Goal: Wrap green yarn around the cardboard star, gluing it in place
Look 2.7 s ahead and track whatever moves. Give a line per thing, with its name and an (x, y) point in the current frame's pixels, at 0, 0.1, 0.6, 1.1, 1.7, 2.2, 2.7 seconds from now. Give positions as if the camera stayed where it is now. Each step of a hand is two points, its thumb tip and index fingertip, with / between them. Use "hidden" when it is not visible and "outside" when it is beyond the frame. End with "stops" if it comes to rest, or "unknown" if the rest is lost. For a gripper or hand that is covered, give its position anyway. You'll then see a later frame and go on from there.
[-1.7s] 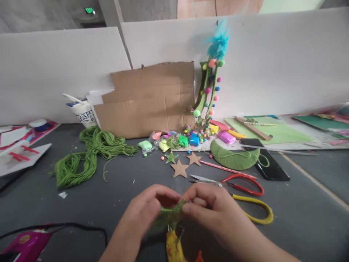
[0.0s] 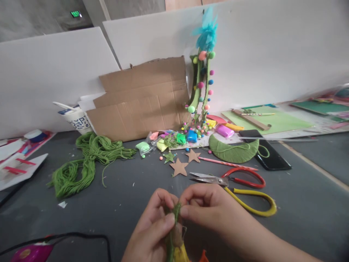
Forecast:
cardboard star partly wrapped in green yarn: (175, 224) (172, 221) (175, 233) (171, 234) (175, 228) (175, 220) (168, 206)
loose strand of green yarn: (179, 208) (178, 208) (179, 209) (179, 213) (180, 208) (180, 205) (212, 191)
left hand: (177, 215)/(173, 211) (179, 230)/(175, 214) (175, 206)/(169, 216) (177, 209)/(171, 213) (176, 205)/(176, 210) (179, 209)/(176, 206) (177, 198)/(177, 198)
right hand: (177, 213)/(182, 215) (177, 212)/(180, 217) (179, 212)/(183, 219) (185, 215)/(182, 222) (183, 209)/(182, 215) (183, 208)/(181, 214) (178, 226)/(172, 212)

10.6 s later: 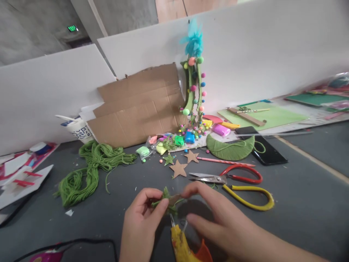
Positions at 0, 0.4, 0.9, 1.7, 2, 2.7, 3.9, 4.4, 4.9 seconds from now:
cardboard star partly wrapped in green yarn: (168, 201) (161, 199) (167, 204) (164, 208) (168, 214) (168, 206) (178, 218) (179, 221) (176, 231)
loose strand of green yarn: (210, 186) (202, 189) (204, 193) (184, 217) (190, 213) (206, 186) (184, 207) (182, 205) (180, 216)
left hand: (167, 198)/(162, 198) (160, 194)/(154, 188) (166, 196)/(163, 186) (162, 201)/(164, 194) (167, 205)/(169, 199) (169, 203)/(175, 198) (179, 210)/(178, 205) (180, 211)/(179, 206) (180, 225)/(181, 208)
right hand: (191, 222)/(184, 205) (179, 208)/(178, 213) (182, 222)/(182, 230) (191, 221)/(189, 225) (199, 222)/(198, 222) (185, 206)/(179, 202) (185, 209)/(188, 214) (180, 205)/(184, 205) (177, 219)/(180, 220)

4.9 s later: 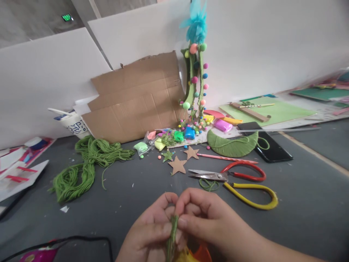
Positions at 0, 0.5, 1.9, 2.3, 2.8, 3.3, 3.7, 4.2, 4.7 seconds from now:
cardboard star partly wrapped in green yarn: (173, 234) (170, 228) (168, 232) (168, 235) (175, 232) (170, 220) (174, 223) (171, 233) (171, 221)
loose strand of green yarn: (178, 217) (182, 205) (181, 216) (179, 221) (183, 210) (180, 211) (181, 212) (180, 217) (184, 206)
left hand: (178, 227)/(179, 208) (168, 205)/(178, 208) (174, 219)/(174, 222) (173, 223)/(177, 225) (177, 220)/(184, 203) unknown
right hand: (174, 221)/(178, 221) (177, 208)/(184, 213) (176, 217)/(184, 221) (175, 225)/(178, 214) (180, 215)/(187, 223) (179, 215)/(185, 216) (179, 214)/(186, 218) (174, 223)/(182, 215) (178, 211)/(187, 217)

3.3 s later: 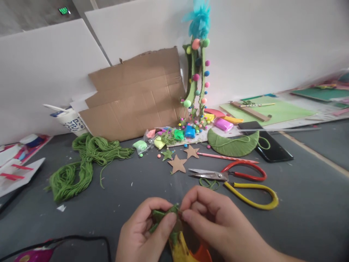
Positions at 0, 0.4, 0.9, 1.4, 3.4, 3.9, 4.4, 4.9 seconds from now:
cardboard star partly wrapped in green yarn: (171, 221) (174, 224) (172, 235) (172, 223) (166, 219) (171, 223) (172, 234) (175, 220)
loose strand of green yarn: (181, 212) (182, 213) (180, 218) (184, 206) (181, 215) (182, 215) (183, 221) (186, 203)
right hand: (180, 215)/(186, 217) (180, 215)/(187, 219) (175, 225)/(183, 216) (179, 212)/(188, 218) (176, 217)/(186, 220) (176, 217)/(186, 221) (176, 226)/(177, 213) (180, 206)/(190, 212)

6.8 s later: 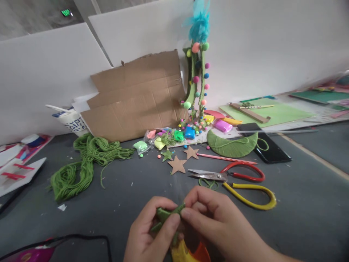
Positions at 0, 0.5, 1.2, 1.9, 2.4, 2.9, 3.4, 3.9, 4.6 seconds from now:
cardboard star partly wrapped in green yarn: (170, 219) (170, 221) (173, 229) (172, 221) (172, 222) (173, 228) (170, 238) (175, 233) (164, 220)
loose strand of green yarn: (183, 208) (181, 208) (182, 213) (184, 209) (184, 209) (184, 215) (186, 236) (185, 222) (183, 216)
left hand: (182, 215)/(177, 212) (181, 211)/(174, 216) (174, 213)/(175, 220) (179, 214)/(174, 216) (177, 213)/(173, 217) (175, 214)/(175, 221) (173, 237)/(170, 230) (184, 235)/(180, 242) (176, 211)/(170, 220)
right hand: (177, 208)/(186, 212) (176, 210)/(184, 214) (177, 212)/(185, 212) (176, 211)/(189, 214) (179, 207)/(189, 215) (180, 215)/(189, 221) (178, 245)/(182, 243) (187, 220)/(194, 229) (188, 212)/(188, 224)

